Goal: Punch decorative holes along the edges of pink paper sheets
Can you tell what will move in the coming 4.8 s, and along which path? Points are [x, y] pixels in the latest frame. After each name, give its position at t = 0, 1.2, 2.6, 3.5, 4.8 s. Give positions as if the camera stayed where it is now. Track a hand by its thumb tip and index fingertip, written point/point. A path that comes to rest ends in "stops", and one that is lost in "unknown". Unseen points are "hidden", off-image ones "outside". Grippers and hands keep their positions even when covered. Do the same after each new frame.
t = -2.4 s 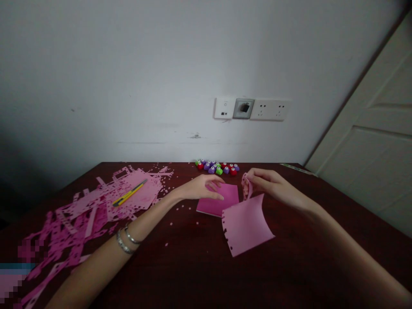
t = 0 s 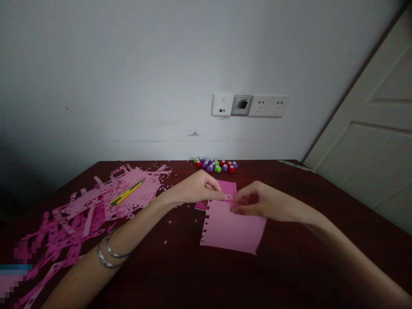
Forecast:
light pink paper sheet: [234, 227] [238, 226] [243, 165] [235, 168] [248, 159]
punched pink paper strip: [226, 197] [219, 196] [218, 190] [216, 199] [203, 182]
left hand: [230, 200]/[223, 203] [226, 180]/[225, 189] [208, 161]/[208, 166] [217, 173]/[214, 179] [178, 141]/[181, 148]
right hand: [234, 211]/[233, 216] [233, 196]/[235, 208] [252, 164]/[249, 166] [248, 166]/[247, 168] [262, 159]/[261, 162]

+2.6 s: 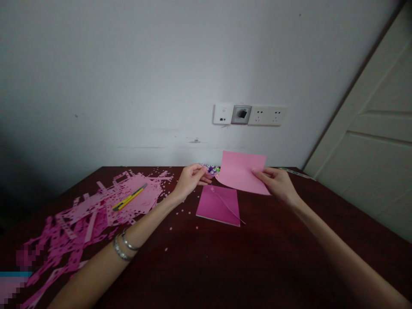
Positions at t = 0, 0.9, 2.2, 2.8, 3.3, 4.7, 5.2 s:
light pink paper sheet: [243, 172] [236, 174] [248, 166] [228, 192] [209, 206] [215, 204] [220, 193]
punched pink paper strip: [220, 197] [217, 205] [204, 188] hidden hidden hidden hidden
stack of dark pink paper: [218, 206] [218, 206] [218, 206] [218, 206] [218, 206] [229, 204] [234, 192]
left hand: [210, 168]/[210, 172] [218, 179]/[215, 185] [181, 149]/[184, 155] [141, 167]/[139, 173] [188, 193]/[186, 186] [214, 196]/[210, 190] [218, 182]/[215, 180]
right hand: [252, 171]/[249, 173] [248, 173]/[247, 175] [261, 167]/[260, 169] [237, 190]/[239, 194] [238, 202]/[244, 199] [228, 210]/[236, 202] [233, 194]/[235, 181]

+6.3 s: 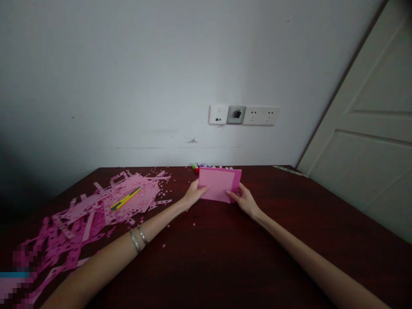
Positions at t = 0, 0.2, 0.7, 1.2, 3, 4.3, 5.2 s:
light pink paper sheet: [216, 185] [218, 183] [219, 186] [219, 187] [217, 208] stops
stack of dark pink paper: [228, 184] [230, 182] [231, 185] [231, 186] [216, 199] stops
left hand: [210, 187]/[209, 180] [210, 185]/[209, 178] [209, 187]/[210, 182] [208, 188]/[210, 184] [208, 195]/[201, 196] [209, 174]/[204, 176] [208, 184]/[208, 183]
right hand: [228, 191]/[229, 184] [229, 188]/[231, 180] [231, 190]/[231, 182] [233, 191]/[231, 186] [227, 198]/[229, 201] [226, 188]/[224, 190] [212, 184]/[209, 182]

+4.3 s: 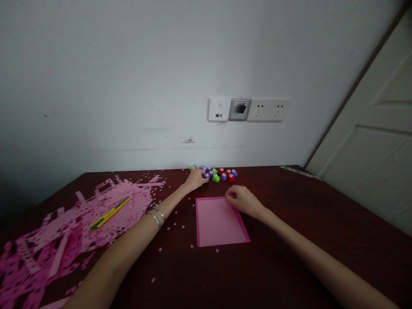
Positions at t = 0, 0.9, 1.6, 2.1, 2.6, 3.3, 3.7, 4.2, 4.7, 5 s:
small purple craft punch: [206, 174] [209, 189] [206, 196] stops
left hand: [208, 179]/[204, 181] [208, 195]/[208, 191] [205, 200]/[204, 198] [203, 199]/[204, 197] [200, 203]/[198, 202] [198, 204]/[197, 205] [199, 201]/[198, 203] [201, 202]/[202, 204] stops
right hand: [229, 196]/[227, 199] [212, 194]/[209, 191] [211, 199]/[209, 195] [211, 198]/[208, 196] [220, 201]/[218, 201] [220, 202]/[219, 201] [219, 201]/[218, 201] [218, 200]/[217, 203] [220, 199]/[218, 203] [221, 197]/[218, 201]

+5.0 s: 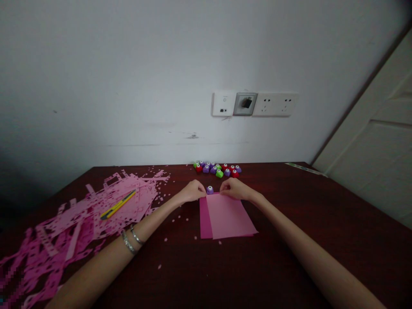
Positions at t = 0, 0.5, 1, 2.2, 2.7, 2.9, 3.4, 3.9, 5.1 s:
left hand: [205, 195]/[206, 197] [205, 194]/[207, 196] [204, 193]/[206, 196] [205, 191]/[206, 194] [204, 190]/[206, 193] [204, 190]/[206, 193] [205, 190]/[206, 193] [203, 184]/[203, 187] [212, 186]/[206, 190]
right hand: [224, 192]/[221, 196] [224, 192]/[221, 195] [223, 191]/[221, 194] [223, 189]/[220, 192] [223, 189]/[220, 192] [224, 189]/[221, 192] [223, 189]/[220, 192] [220, 185]/[219, 187] [210, 186]/[219, 194]

